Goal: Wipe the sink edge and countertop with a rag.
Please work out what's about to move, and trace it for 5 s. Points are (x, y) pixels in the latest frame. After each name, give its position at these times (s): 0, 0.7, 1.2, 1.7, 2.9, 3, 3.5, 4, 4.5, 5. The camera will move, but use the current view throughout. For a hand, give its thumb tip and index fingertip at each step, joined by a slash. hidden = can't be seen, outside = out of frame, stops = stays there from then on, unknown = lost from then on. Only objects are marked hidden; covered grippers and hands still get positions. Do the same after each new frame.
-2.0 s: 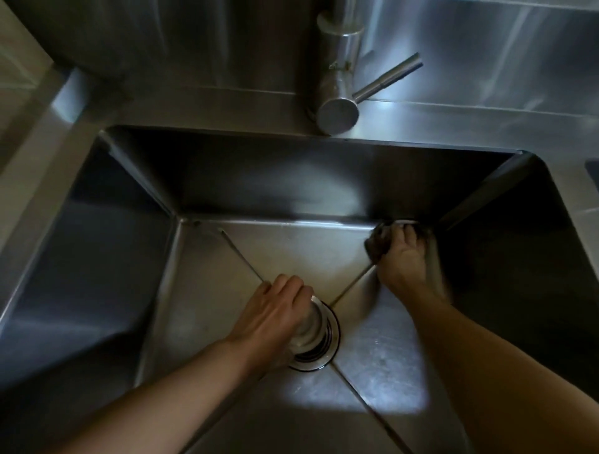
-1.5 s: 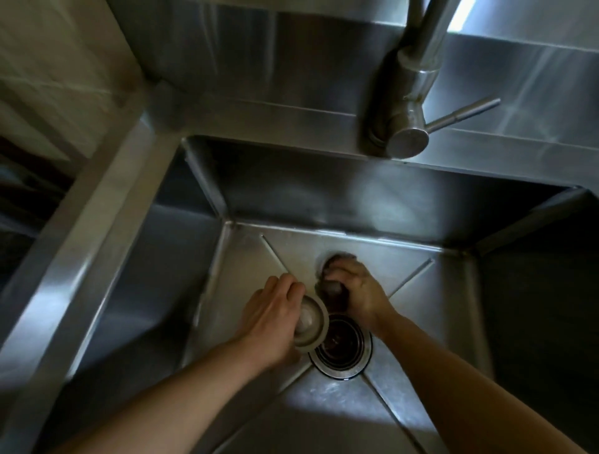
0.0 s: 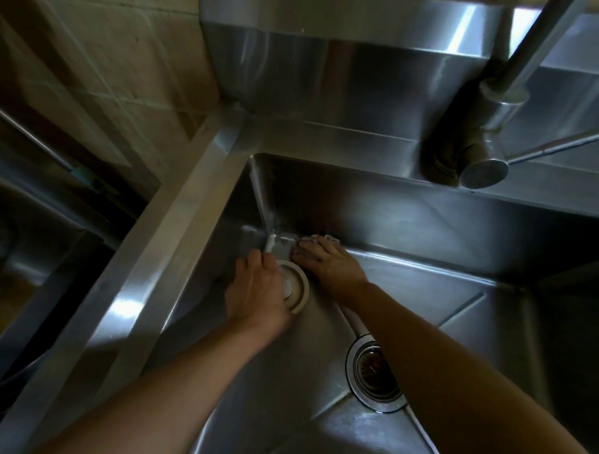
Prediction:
gray-brown rag: (314, 245) (385, 357) (478, 337) (388, 367) (316, 336) (291, 325) (347, 374) (335, 433) (391, 419) (391, 405)
round metal drain stopper: (285, 287) (382, 276) (409, 286) (404, 287) stops
left hand: (288, 304)/(274, 257) (391, 301)/(370, 254) (413, 313)/(400, 266) (306, 317)/(310, 285) (264, 377)/(262, 346) (262, 375)/(259, 350) (257, 383)/(264, 339) (290, 414)/(303, 371) (307, 423)/(322, 380) (318, 419)/(338, 369)
right hand: (311, 276)/(299, 263) (385, 371)/(375, 360) (499, 352)/(484, 314) (403, 373)/(384, 344) (323, 334)/(307, 315) (298, 334)/(281, 311) (349, 382)/(338, 361) outside/(332, 450) (406, 437)/(390, 396) (398, 418)/(389, 384)

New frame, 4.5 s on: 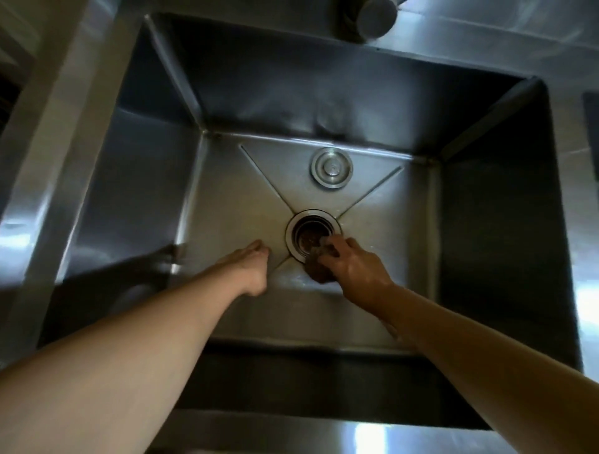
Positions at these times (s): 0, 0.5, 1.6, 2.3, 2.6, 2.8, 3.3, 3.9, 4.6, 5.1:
gray-brown rag: (320, 265) (322, 259) (362, 208) (338, 230) (343, 224) (333, 225) (328, 229) (328, 233) (320, 238) (324, 242)
left hand: (253, 277)/(266, 250) (263, 275)/(279, 241) (262, 237)/(275, 205) (293, 231)/(292, 217) (308, 215)/(332, 241) (307, 202)/(338, 230) (323, 211)/(326, 221) (318, 201)/(325, 213) (310, 217)/(313, 228) (309, 219)/(313, 230)
right hand: (331, 274)/(319, 250) (327, 267)/(321, 245) (370, 207)/(365, 200) (342, 230)/(342, 218) (347, 225)/(355, 211) (335, 228)/(340, 197) (334, 224)/(341, 198) (331, 204)/(326, 217) (328, 214)/(319, 231) (333, 213)/(322, 213)

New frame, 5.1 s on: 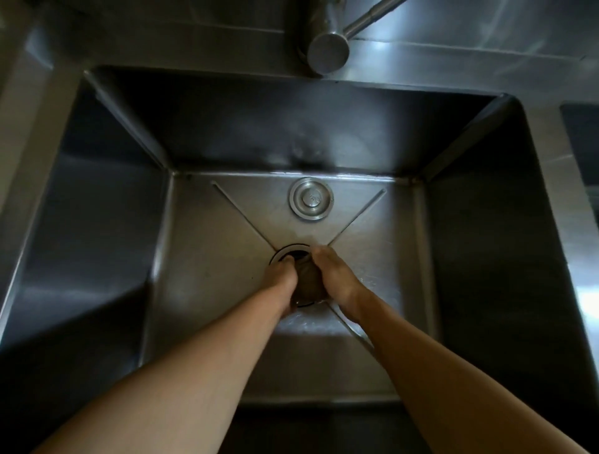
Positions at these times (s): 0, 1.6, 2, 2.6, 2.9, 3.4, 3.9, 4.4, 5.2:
gray-brown rag: (308, 279) hidden (305, 273) (318, 273) (385, 274) (290, 238) (246, 286) (262, 329) (235, 245)

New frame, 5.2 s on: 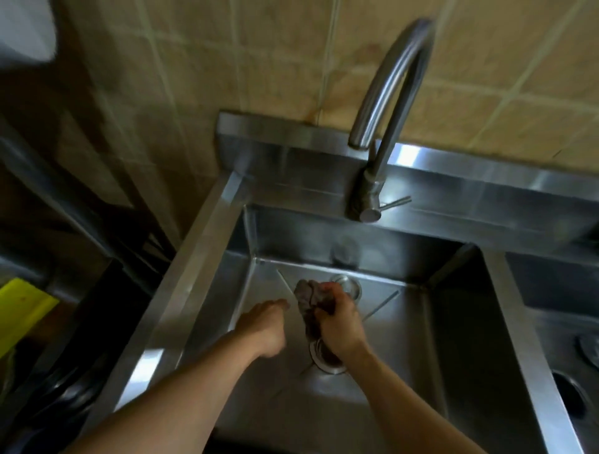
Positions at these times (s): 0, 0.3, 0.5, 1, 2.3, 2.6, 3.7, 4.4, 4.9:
gray-brown rag: (313, 302) (320, 267) (319, 237) (311, 192) (194, 230) (162, 295) (361, 247) (420, 227) (387, 204)
left hand: (274, 333)/(288, 297) (259, 284)/(270, 249) (247, 255)/(254, 229) (201, 216)/(212, 203) (159, 247)/(157, 210) (116, 298)/(119, 257) (277, 241)/(282, 206) (339, 241)/(343, 209) (370, 228)/(372, 196)
right hand: (326, 310)/(318, 293) (331, 278)/(326, 263) (322, 243)/(319, 227) (308, 200)/(316, 180) (202, 229)/(189, 212) (164, 309)/(162, 291) (372, 254)/(368, 233) (427, 233)/(435, 216) (390, 224)/(387, 194)

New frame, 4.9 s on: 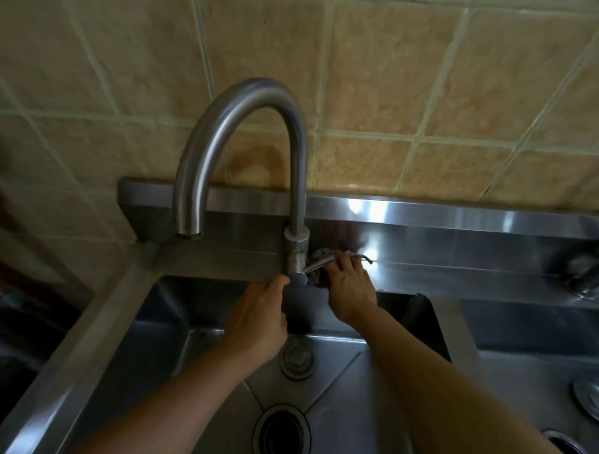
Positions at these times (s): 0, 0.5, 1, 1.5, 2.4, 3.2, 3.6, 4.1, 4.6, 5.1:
gray-brown rag: (324, 265) (427, 275) (502, 279) (532, 288) (554, 438) (498, 332) (465, 325) (529, 320) (524, 324) (459, 328)
left hand: (290, 304)/(290, 265) (352, 312)/(357, 277) (387, 301)/(392, 275) (395, 302)/(394, 268) (428, 368)/(428, 328) (466, 314)/(460, 282) (456, 311)/(451, 288) (457, 317)/(454, 294) (454, 314)/(454, 293) (455, 310)/(454, 286)
right hand: (328, 287)/(322, 253) (421, 294)/(419, 269) (514, 297)/(501, 273) (546, 313)/(540, 293) (587, 452)/(565, 430) (517, 327)/(493, 321) (465, 326)/(464, 318) (516, 320)/(532, 313) (521, 329)/(520, 320) (455, 324)/(448, 329)

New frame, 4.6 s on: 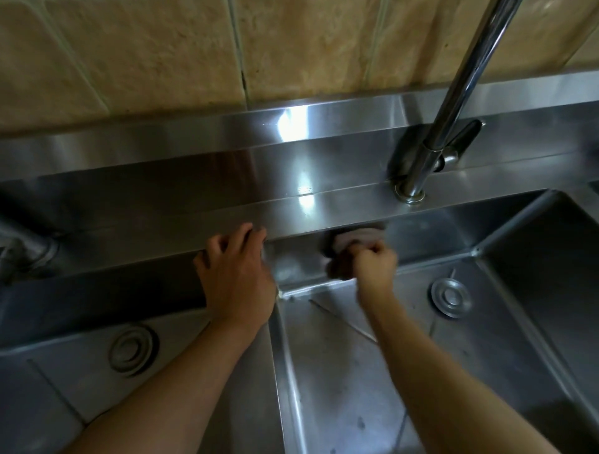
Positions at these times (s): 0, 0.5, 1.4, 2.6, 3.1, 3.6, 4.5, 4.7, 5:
gray-brown rag: (351, 248) (298, 269) (293, 284) (286, 352) (297, 399) outside outside outside (357, 393)
left hand: (255, 263)/(261, 235) (257, 258)/(260, 227) (255, 259)/(258, 230) (252, 253)/(257, 224) (254, 324)/(257, 285) (275, 430)/(264, 374) (292, 453)/(301, 392) (296, 421)/(304, 366) (294, 393)/(303, 346)
right hand: (350, 254)/(345, 246) (288, 266)/(290, 272) (287, 283)/(278, 281) (286, 339)/(276, 325) (289, 378)/(281, 365) outside outside outside/(350, 437) (367, 409)/(346, 375)

